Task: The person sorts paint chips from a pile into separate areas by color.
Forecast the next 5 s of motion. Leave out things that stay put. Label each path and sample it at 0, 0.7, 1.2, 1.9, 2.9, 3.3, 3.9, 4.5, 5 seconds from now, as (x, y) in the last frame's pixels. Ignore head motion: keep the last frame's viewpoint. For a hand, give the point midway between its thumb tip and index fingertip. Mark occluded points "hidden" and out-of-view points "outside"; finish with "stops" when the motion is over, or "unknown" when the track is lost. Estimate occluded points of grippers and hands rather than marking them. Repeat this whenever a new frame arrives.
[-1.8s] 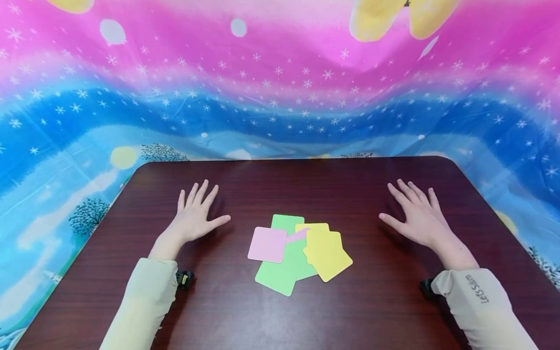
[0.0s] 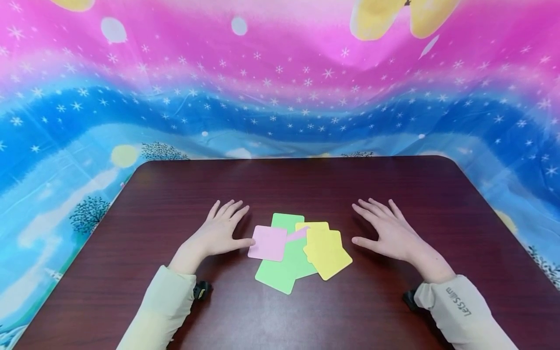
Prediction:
yellow paint chip: (328, 256) (328, 256) (328, 256) (328, 256) (328, 256) (328, 256) (328, 255) (326, 252) (321, 247)
left hand: (253, 224) (263, 232) (271, 241) (286, 250) (310, 264) (313, 264) (317, 264) (314, 262) (310, 255)
right hand: (356, 223) (349, 239) (344, 250) unknown

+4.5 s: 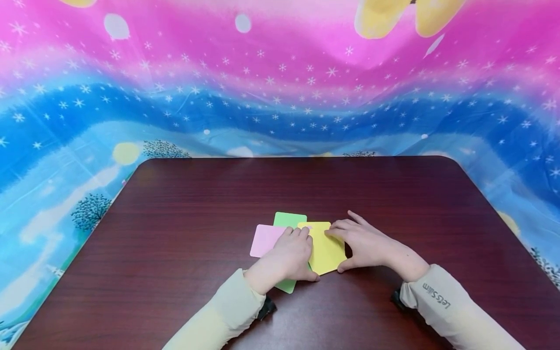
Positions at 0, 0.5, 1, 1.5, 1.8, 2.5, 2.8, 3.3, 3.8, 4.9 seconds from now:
yellow paint chip: (327, 252) (323, 247) (316, 230) (309, 211) (307, 205) (303, 191) stops
left hand: (316, 262) (312, 255) (306, 233) (300, 214) (299, 207) (294, 194) stops
right hand: (335, 253) (333, 248) (327, 232) (320, 213) (317, 207) (313, 194) stops

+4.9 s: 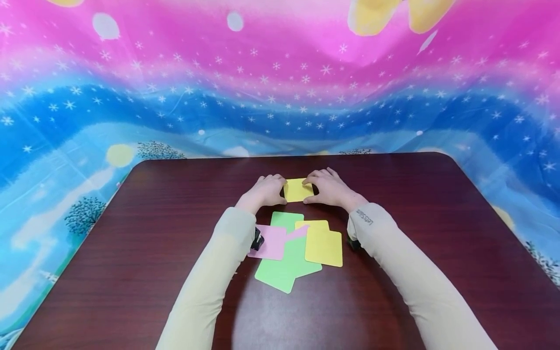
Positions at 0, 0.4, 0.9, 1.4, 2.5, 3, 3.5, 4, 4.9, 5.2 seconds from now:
yellow paint chip: (324, 246) (324, 246) (324, 246) (324, 246) (324, 246) (324, 246) (325, 247) (324, 246) (318, 234) (313, 223)
left hand: (291, 193) (293, 192) (303, 201) (306, 213) (317, 246) (317, 249) (317, 251) (316, 250) (311, 236) (307, 225)
right hand: (306, 193) (311, 196) (320, 204) (332, 215) (335, 247) (336, 252) (337, 251) (337, 251) (330, 238) (325, 226)

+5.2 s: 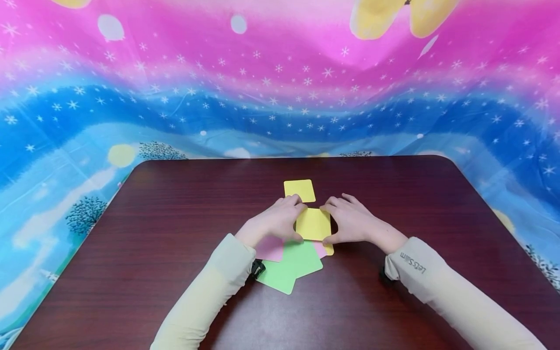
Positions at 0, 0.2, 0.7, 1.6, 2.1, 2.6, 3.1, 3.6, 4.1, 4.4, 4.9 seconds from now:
yellow paint chip: (313, 225) (310, 219) (305, 206) (300, 194) (300, 191) stops
left hand: (308, 226) (305, 219) (299, 207) (295, 196) (296, 194) (296, 194) (295, 196) (289, 206) (284, 214) (278, 220) (271, 238)
right hand: (325, 227) (322, 221) (316, 208) (310, 196) (309, 193) (309, 192) (308, 197) (310, 204) (305, 217) (300, 224) (291, 237)

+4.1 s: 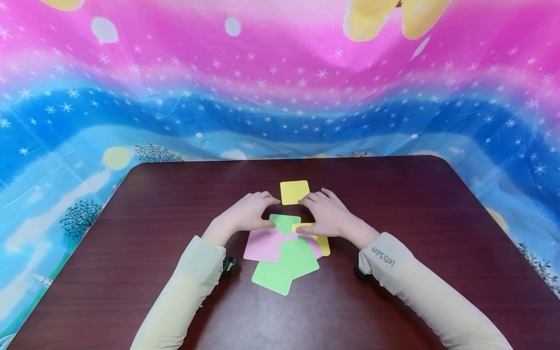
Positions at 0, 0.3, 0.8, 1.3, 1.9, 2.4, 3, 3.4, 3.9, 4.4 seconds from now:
pink paint chip: (263, 245) (263, 245) (263, 245) (263, 245) (266, 243) (266, 234) (262, 213) (259, 205) (258, 198) (259, 195)
left hand: (280, 214) (274, 221) (267, 239) (264, 246) (265, 244) (266, 234) (260, 213) (257, 205) (257, 199) (259, 196)
right hand: (301, 217) (297, 225) (287, 238) (278, 245) (278, 248) (279, 237) (273, 215) (268, 208) (267, 200) (267, 197)

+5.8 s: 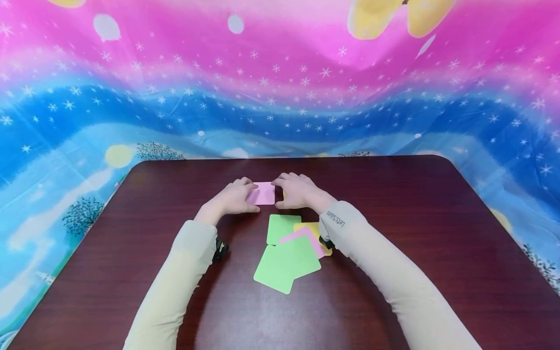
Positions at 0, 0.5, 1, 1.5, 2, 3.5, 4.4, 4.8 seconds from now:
left hand: (261, 198) (267, 207) (272, 218) (274, 236) (273, 253) (274, 266) stops
right hand: (275, 195) (282, 206) (291, 218) (294, 234) (294, 248) (290, 274) stops

